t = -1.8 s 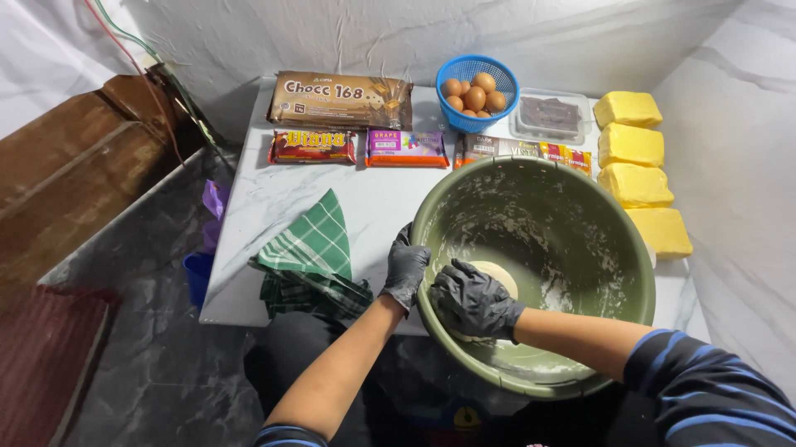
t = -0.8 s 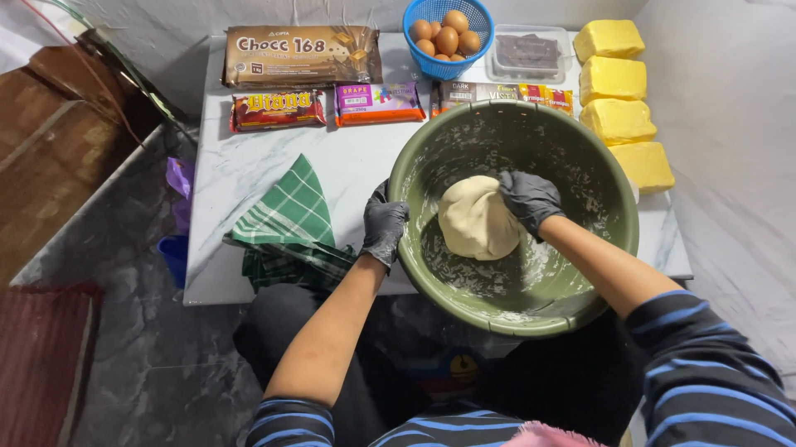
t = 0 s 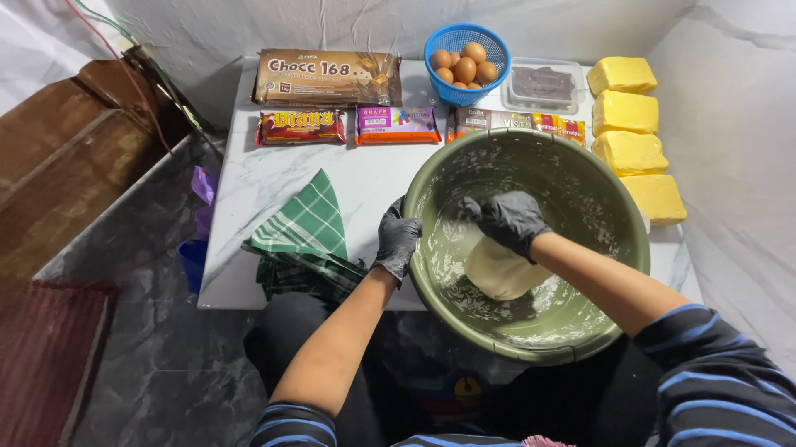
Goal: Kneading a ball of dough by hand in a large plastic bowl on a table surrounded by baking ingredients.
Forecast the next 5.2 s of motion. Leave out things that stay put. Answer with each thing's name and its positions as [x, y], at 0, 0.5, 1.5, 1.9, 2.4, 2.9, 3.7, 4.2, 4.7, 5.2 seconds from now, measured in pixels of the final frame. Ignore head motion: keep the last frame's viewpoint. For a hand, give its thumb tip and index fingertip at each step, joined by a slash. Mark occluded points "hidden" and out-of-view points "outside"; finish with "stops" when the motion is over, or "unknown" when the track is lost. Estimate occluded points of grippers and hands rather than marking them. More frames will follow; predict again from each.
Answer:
ball of pale dough: [507, 263] [515, 291] [501, 254] [510, 290] [494, 262] [492, 251] [548, 248] [538, 267] [492, 244] [501, 233]
left hand: [418, 232]/[412, 210] [417, 234]/[411, 211] [412, 230]/[407, 207] [411, 229]/[405, 205] [408, 236]/[403, 215] [412, 226]/[410, 205] [412, 218]/[410, 196] [417, 231]/[414, 210] [416, 236]/[410, 214] [405, 222]/[400, 205]
right hand: [466, 207]/[491, 225] [491, 293]/[491, 274] [485, 200]/[488, 200] [493, 323]/[478, 268] [464, 235]/[474, 232] [452, 208]/[464, 206] [536, 207]/[553, 212] [516, 276]/[511, 245] [451, 230]/[462, 219] [467, 188]/[490, 198]

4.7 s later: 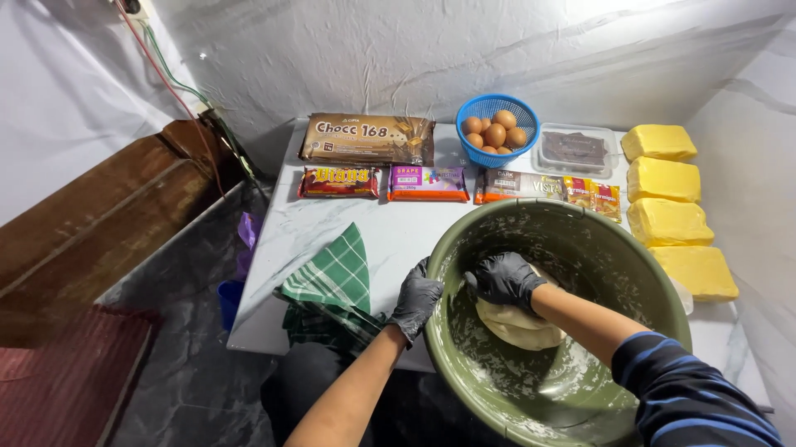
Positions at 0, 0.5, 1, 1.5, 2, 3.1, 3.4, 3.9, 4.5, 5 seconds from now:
ball of pale dough: [520, 308] [529, 298] [537, 310] [520, 302] [503, 285] [498, 324] [504, 305] [512, 292] [517, 290] [574, 327]
large green plastic bowl: [556, 325] [554, 307] [545, 297] [547, 306] [547, 306] [551, 307] [549, 305] [546, 295] [539, 293] [538, 298]
left hand: [442, 292]/[438, 270] [433, 278]/[429, 260] [432, 272]/[428, 252] [434, 277]/[431, 258] [431, 278]/[426, 258] [433, 279]/[428, 256] [432, 277]/[427, 256] [439, 261]/[434, 236] [501, 240]/[479, 254] [609, 337]/[604, 299]
right hand: [477, 291]/[489, 281] [494, 252]/[517, 262] [506, 318]/[518, 286] [484, 322]/[483, 284] [470, 270]/[484, 258] [464, 317]/[458, 291] [490, 257]/[496, 272] [577, 190]/[591, 201] [602, 201]/[604, 197] [593, 199]/[597, 196]

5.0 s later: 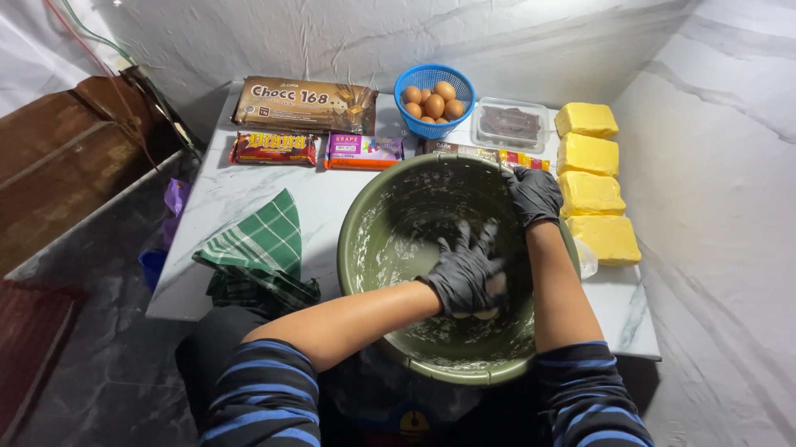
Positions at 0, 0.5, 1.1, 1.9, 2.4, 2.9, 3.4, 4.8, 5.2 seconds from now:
ball of pale dough: [475, 288] [462, 278] [450, 280] [436, 280] [419, 277] [414, 281] [419, 289] [437, 274] [438, 269]
large green plastic bowl: [459, 267] [460, 269] [454, 277] [443, 277] [447, 273] [441, 268] [439, 268] [433, 274] [430, 269]
left hand: [504, 296]/[505, 263] [469, 292]/[472, 231] [461, 277]/[437, 239] [484, 273]/[485, 251] [457, 268]/[444, 231] [443, 279]/[434, 260] [452, 279]/[442, 265] [477, 253]/[469, 237] [478, 229]/[465, 232]
right hand: [510, 171]/[516, 169] [509, 172]/[514, 169] [482, 175]/[485, 169] [508, 200]/[518, 198] [515, 199]/[523, 201] [512, 197]/[521, 200] [510, 196]/[519, 198] [504, 199]/[511, 200] [503, 195]/[512, 200]

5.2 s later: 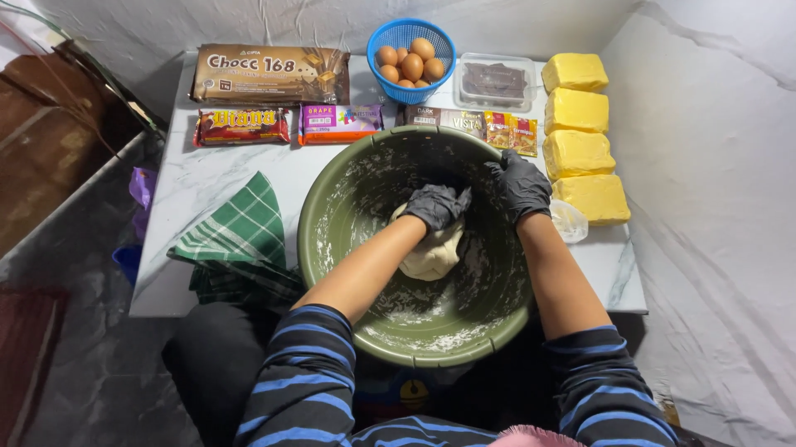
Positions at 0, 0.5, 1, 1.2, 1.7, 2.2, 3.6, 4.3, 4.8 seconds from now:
ball of pale dough: [428, 242] [409, 282] [408, 276] [415, 261] [419, 236] [412, 282] [418, 236] [416, 287] [419, 281]
left hand: [466, 199]/[453, 201] [462, 308]/[473, 253] [454, 277]/[436, 263] [459, 256]/[440, 240] [458, 214]/[444, 205] [469, 267]/[442, 260] [459, 187]/[450, 182] [460, 325]/[470, 265] [457, 292]/[459, 255]

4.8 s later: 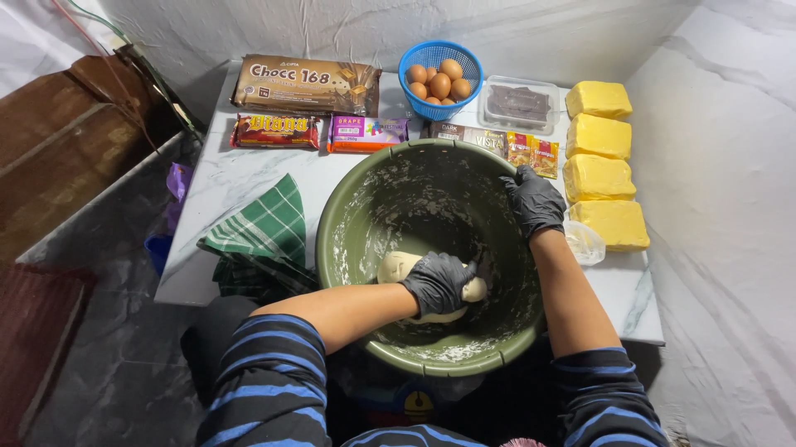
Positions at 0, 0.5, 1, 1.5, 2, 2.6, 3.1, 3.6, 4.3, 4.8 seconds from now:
ball of pale dough: [430, 287] [434, 260] [441, 250] [423, 270] [418, 297] [415, 275] [426, 251] [421, 267] [403, 285] [423, 254]
left hand: [467, 300]/[472, 264] [475, 244]/[468, 222] [482, 217]/[449, 186] [490, 252]/[458, 231] [465, 298]/[464, 276] [475, 270]/[462, 260] [462, 209]/[450, 214] [479, 200]/[460, 213] [451, 309]/[481, 272] [471, 233]/[455, 236]

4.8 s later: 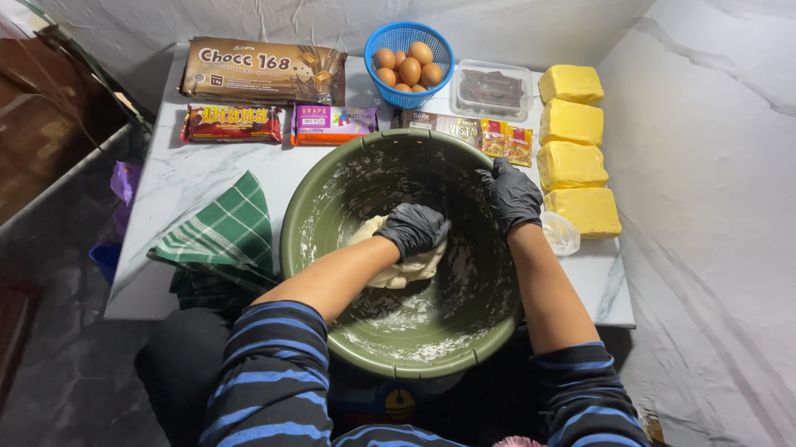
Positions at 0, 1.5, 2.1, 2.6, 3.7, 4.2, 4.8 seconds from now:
ball of pale dough: [398, 252] [416, 246] [420, 284] [420, 256] [417, 293] [425, 277] [421, 246]
left hand: [446, 228]/[430, 231] [404, 206]/[391, 215] [444, 296]/[441, 253] [442, 252]/[436, 212] [461, 316]/[467, 265] [479, 286]/[457, 262] [453, 211]/[440, 210]

